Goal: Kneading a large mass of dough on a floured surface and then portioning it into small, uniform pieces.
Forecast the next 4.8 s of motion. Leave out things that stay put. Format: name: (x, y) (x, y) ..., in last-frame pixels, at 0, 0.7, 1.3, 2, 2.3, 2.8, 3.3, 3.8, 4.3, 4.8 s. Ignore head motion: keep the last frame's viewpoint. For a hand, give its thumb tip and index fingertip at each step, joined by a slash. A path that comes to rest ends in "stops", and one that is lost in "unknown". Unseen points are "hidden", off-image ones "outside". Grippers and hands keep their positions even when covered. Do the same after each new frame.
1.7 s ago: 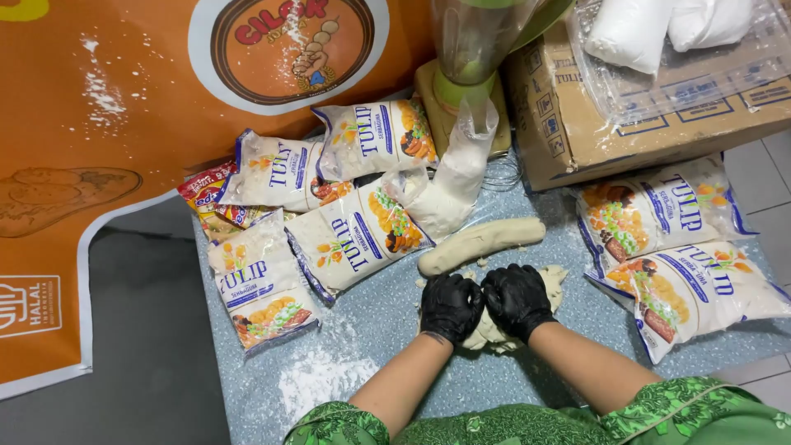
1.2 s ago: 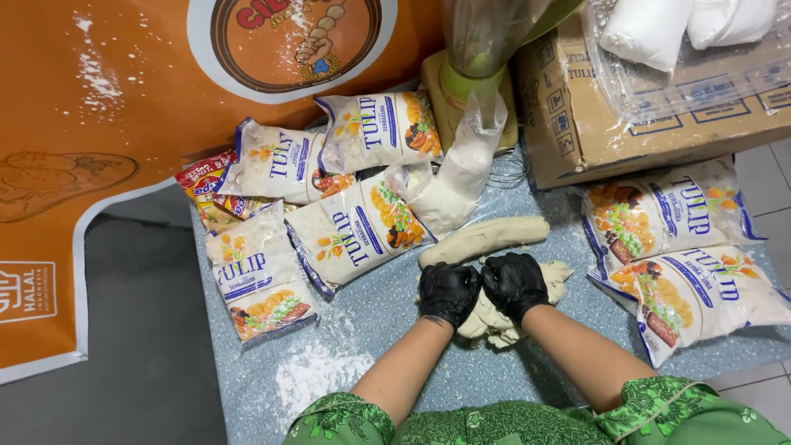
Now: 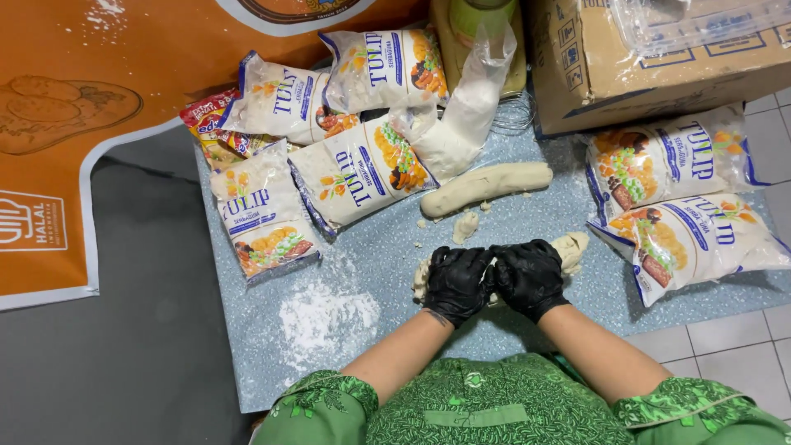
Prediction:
large mass of pale dough: (497, 274) (494, 261) (500, 247) (501, 257) (488, 252) (474, 244) (480, 245) (489, 245) (491, 242) (483, 248)
left hand: (491, 270)/(494, 252) (484, 215)/(474, 228) (462, 212)/(461, 206) (457, 248)/(448, 214) (459, 245)/(450, 210) (467, 242)/(467, 211) (479, 241)/(477, 217) (486, 251)/(478, 217) (483, 249)/(478, 215) (462, 267)/(452, 225)
right hand: (494, 267)/(494, 252) (483, 221)/(493, 228) (525, 209)/(537, 204) (546, 243)/(556, 218) (523, 243)/(548, 218) (486, 224)/(499, 204) (481, 210)/(487, 205) (507, 197)/(499, 187) (506, 184)/(514, 183) (496, 181)/(502, 191)

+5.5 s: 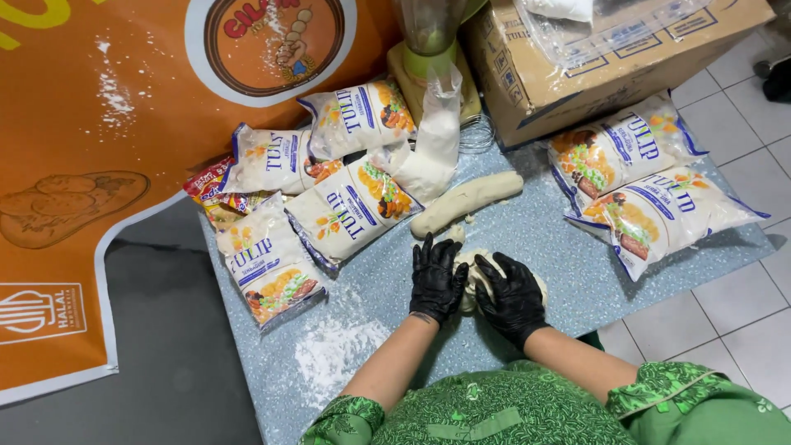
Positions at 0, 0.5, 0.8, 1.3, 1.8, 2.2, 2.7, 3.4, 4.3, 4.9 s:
large mass of pale dough: (475, 277) (474, 264) (474, 261) (474, 258) (478, 259) (472, 267) (479, 268) (482, 262) (487, 259) (485, 268)
left hand: (466, 264)/(461, 243) (459, 250)/(455, 243) (458, 251)/(455, 244) (460, 252)/(454, 246) (450, 258)/(441, 240) (448, 275)/(434, 251) (476, 276)/(459, 238) stops
right hand: (479, 285)/(477, 256) (477, 257)/(474, 231) (480, 240)/(475, 220) (480, 217)/(473, 208) (467, 201)/(474, 213) (470, 240)/(480, 235) (489, 263)/(493, 259) (482, 233)/(488, 230) (489, 212)/(496, 219) (492, 252)/(501, 254)

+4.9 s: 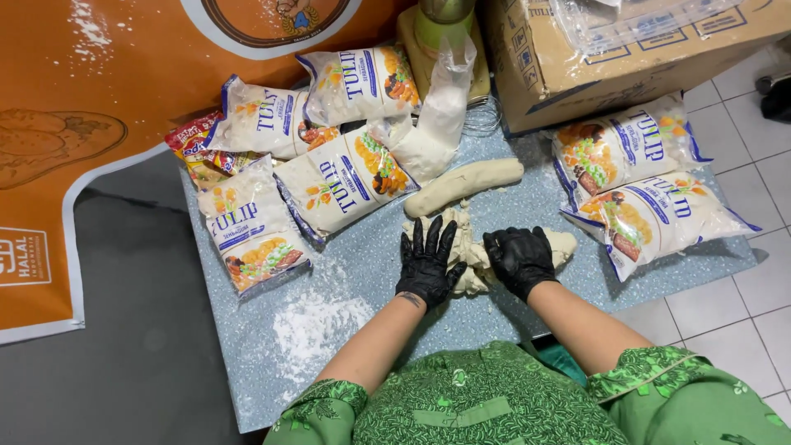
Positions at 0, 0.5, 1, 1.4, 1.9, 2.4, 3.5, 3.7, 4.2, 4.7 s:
large mass of pale dough: (477, 255) (479, 251) (482, 250) (468, 251) (480, 255) (466, 259) (462, 253) stops
left hand: (463, 265)/(455, 224) (465, 267)/(455, 225) (465, 263)/(454, 224) (479, 273)/(458, 221) (471, 261)/(456, 221) (458, 262)/(434, 230) (461, 263)/(461, 229) (464, 258)/(460, 231) (457, 247)/(457, 223) (390, 257)/(383, 236)
right hand: (486, 239)/(494, 242) (481, 225)/(497, 233) (482, 207)/(496, 223) (480, 210)/(477, 218) (494, 208)/(481, 212) (478, 243)/(482, 225) (463, 219)/(464, 220) (466, 214)/(465, 211) (465, 209)/(466, 199) (503, 181)/(508, 189)

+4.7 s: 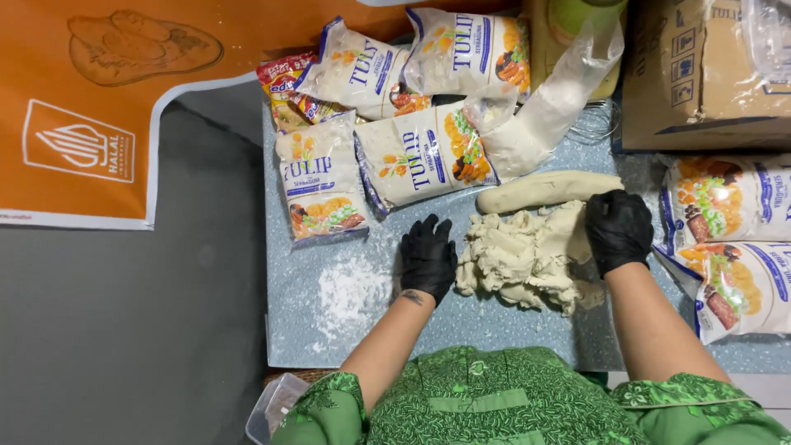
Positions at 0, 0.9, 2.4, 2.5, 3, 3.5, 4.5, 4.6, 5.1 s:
large mass of pale dough: (526, 255) (531, 260) (529, 264) (530, 263) (533, 263) (542, 251) (514, 253) stops
left hand: (452, 246)/(449, 222) (542, 243)/(547, 214) (550, 212)/(550, 199) (551, 212)/(551, 198) (549, 210)/(554, 194) (578, 238)/(560, 189) (491, 243)/(463, 215) (493, 243)/(463, 216) (488, 252)/(458, 225)
right hand: (598, 198)/(599, 207) (553, 224)/(579, 223) (551, 207)/(551, 211) (551, 203)/(550, 207) (570, 211)/(575, 205) (552, 221)/(564, 198) (538, 302)/(551, 242) (543, 300)/(549, 245) (563, 302)/(566, 242)

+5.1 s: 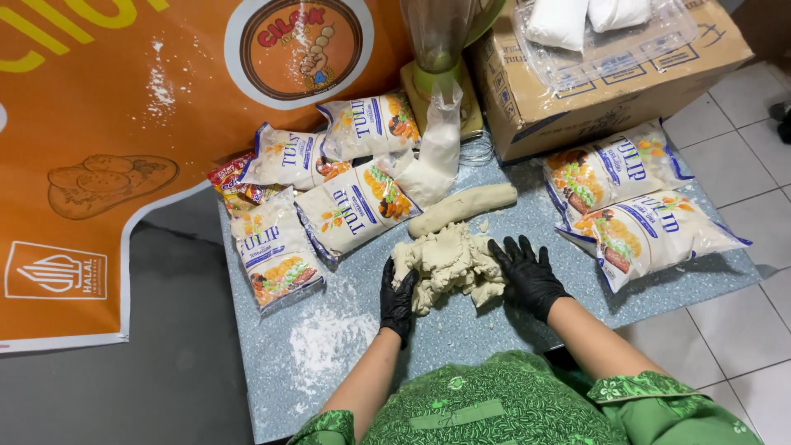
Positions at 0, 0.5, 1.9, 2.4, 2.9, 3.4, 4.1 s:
large mass of pale dough: (450, 266) (459, 262) (451, 256) (461, 250) (464, 247) (469, 244) (476, 260)
left hand: (424, 264)/(399, 252) (402, 253)/(382, 253) (434, 249)/(411, 232) (438, 245)/(412, 236) (441, 250)/(414, 238) (448, 257)/(418, 250) (453, 248)/(447, 243)
right hand: (508, 295)/(491, 243) (427, 286)/(405, 264) (457, 284)/(446, 246) (465, 287)/(448, 249) (462, 274)/(448, 249) (469, 279)/(456, 247) (472, 238)/(469, 224)

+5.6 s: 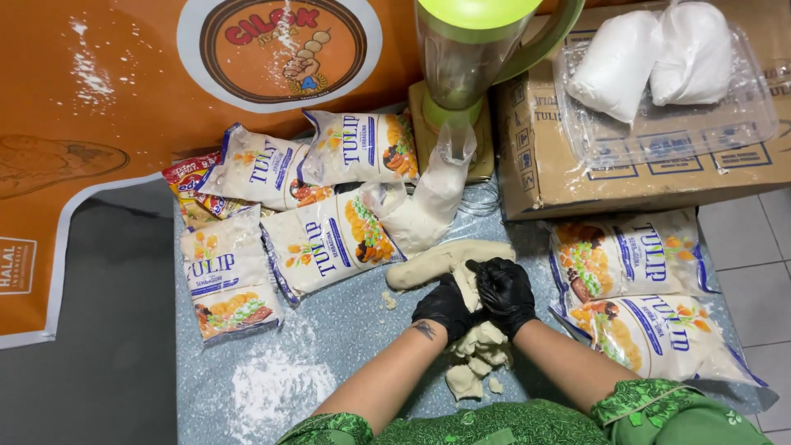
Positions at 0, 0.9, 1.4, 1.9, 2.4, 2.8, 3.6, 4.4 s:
hand-sized portion of dough: hidden hidden (396, 339) (357, 336) (347, 345) (366, 338) (369, 345) hidden
left hand: (487, 296)/(442, 262) (471, 305)/(439, 284) (419, 346)/(384, 331) (360, 325)/(342, 316) (344, 326)/(331, 321) (365, 327)/(345, 317) (375, 334)/(354, 323) (400, 381)/(395, 365)
right hand: (474, 272)/(477, 275) (507, 290)/(503, 272) (477, 401)/(465, 378) outside/(391, 421) (376, 334)/(365, 295) (419, 332)/(418, 301) (398, 324)/(390, 295) (396, 357)/(403, 348)

